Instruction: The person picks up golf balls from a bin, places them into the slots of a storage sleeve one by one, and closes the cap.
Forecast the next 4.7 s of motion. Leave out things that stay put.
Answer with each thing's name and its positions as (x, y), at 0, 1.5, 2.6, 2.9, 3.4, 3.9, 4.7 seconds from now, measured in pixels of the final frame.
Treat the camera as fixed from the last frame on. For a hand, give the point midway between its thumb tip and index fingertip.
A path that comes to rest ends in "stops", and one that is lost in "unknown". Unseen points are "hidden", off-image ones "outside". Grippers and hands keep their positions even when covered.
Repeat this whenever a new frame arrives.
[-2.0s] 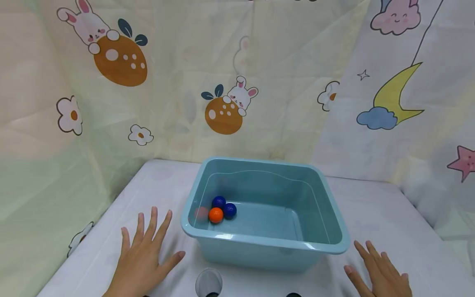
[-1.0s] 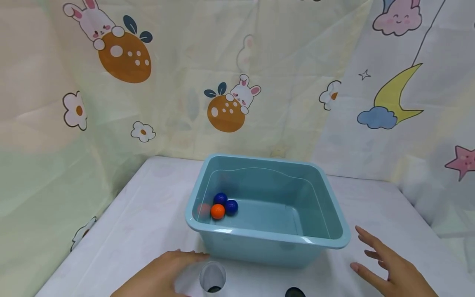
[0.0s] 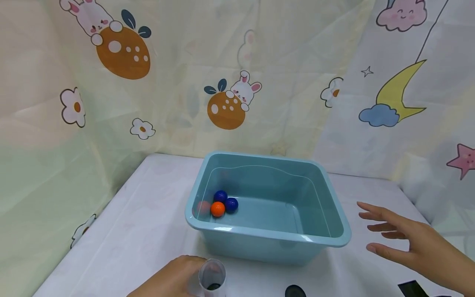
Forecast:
clear plastic storage sleeve: (212, 278) (172, 204) (179, 194) stops
left hand: (223, 295) (177, 207) (180, 194) (180, 194) stops
right hand: (365, 225) (311, 190) (245, 186) (239, 193) (236, 202) (233, 207) (232, 205)

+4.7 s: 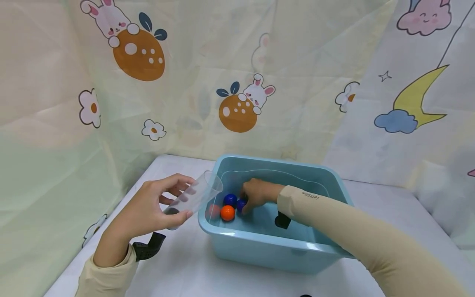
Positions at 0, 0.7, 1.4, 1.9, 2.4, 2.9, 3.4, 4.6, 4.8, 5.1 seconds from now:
blue golf ball: (242, 205) (246, 191) (246, 175) (241, 171) (232, 173) (220, 176) (217, 178) (176, 213) stops
right hand: (243, 209) (246, 194) (248, 176) (242, 172) (233, 174) (221, 178) (217, 180) (232, 192) (232, 196) (231, 205)

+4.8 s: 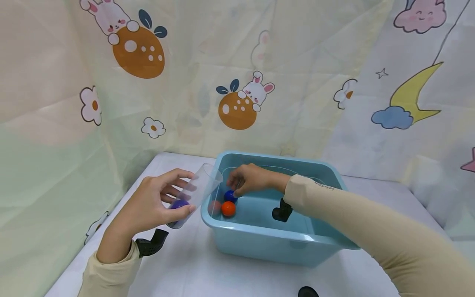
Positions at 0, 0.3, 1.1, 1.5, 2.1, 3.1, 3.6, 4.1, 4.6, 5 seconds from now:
orange golf ball: (229, 209) (229, 209) (229, 209) (224, 213) (226, 211) (239, 205) (243, 197) (243, 188) (243, 179) (240, 173)
right hand: (233, 193) (231, 201) (227, 216) (226, 219) (227, 216) (240, 209) (243, 201) (244, 190) (242, 181) (240, 174)

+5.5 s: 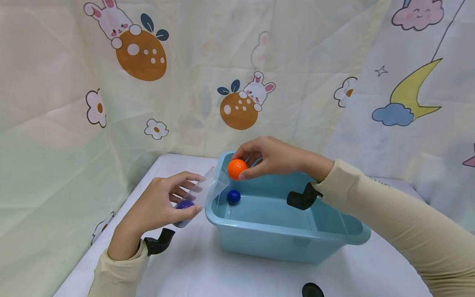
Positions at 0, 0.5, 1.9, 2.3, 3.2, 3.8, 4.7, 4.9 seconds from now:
orange golf ball: (237, 170) (227, 171) (198, 197) stops
right hand: (238, 172) (228, 173) (236, 175) (238, 182) (235, 196) (234, 200) (232, 198) (231, 193)

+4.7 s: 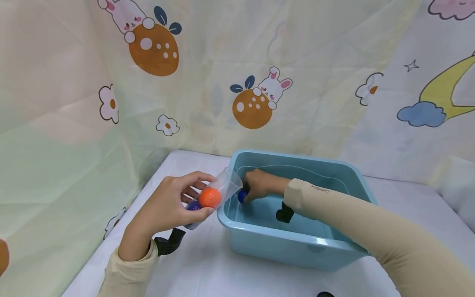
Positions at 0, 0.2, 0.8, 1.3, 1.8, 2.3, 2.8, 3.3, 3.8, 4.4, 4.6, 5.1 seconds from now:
clear plastic storage sleeve: (213, 197) (213, 197) (213, 197) (213, 198) (212, 197) (212, 197) (212, 197) (211, 197) (207, 199) (205, 205) (203, 210) (215, 244)
orange golf ball: (211, 199) (211, 198) (211, 199) (209, 198) (209, 198) (209, 198) (209, 198) (208, 198) (206, 200) (204, 207) (203, 212) (214, 249)
blue golf ball: (243, 196) (244, 193) (249, 169) (252, 165) (250, 168) (244, 170) (236, 176) (226, 184) (221, 186) (209, 190) (204, 194) (216, 232)
left hand: (216, 198) (216, 197) (216, 198) (215, 198) (216, 197) (215, 198) (215, 198) (214, 198) (211, 199) (210, 204) (208, 207) (217, 248)
right hand: (244, 199) (243, 194) (249, 168) (252, 165) (250, 167) (246, 170) (238, 176) (235, 177) (243, 180) (272, 197) (283, 207) (314, 252)

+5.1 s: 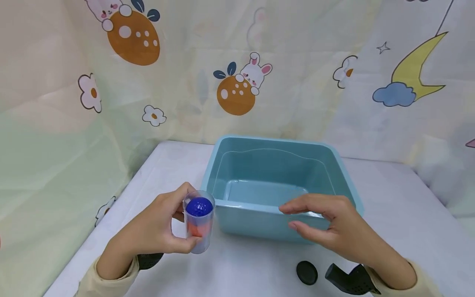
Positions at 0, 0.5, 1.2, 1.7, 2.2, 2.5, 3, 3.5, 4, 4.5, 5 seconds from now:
clear plastic storage sleeve: (199, 222) (240, 259) (267, 265) (275, 265) (275, 265) (278, 267) (276, 264) (274, 262) (273, 261) stops
orange golf ball: (198, 226) (238, 268) (264, 275) (271, 273) (272, 272) (274, 274) (274, 270) (272, 269) (271, 267) stops
blue golf ball: (199, 210) (243, 250) (270, 259) (278, 257) (278, 257) (280, 258) (278, 255) (276, 252) (276, 252) (275, 252) hidden
round black cap: (307, 272) (307, 272) (307, 272) (307, 272) (308, 272) (309, 273) (309, 261) (310, 250) (302, 245) (282, 248) (277, 249)
left hand: (201, 225) (242, 264) (270, 272) (278, 270) (279, 270) (280, 271) (278, 270) (275, 268) (273, 268) (277, 265) (277, 258)
right hand: (288, 222) (303, 262) (306, 271) (306, 274) (309, 278) (309, 280) (308, 268) (308, 257) (298, 249) (276, 254) (272, 261)

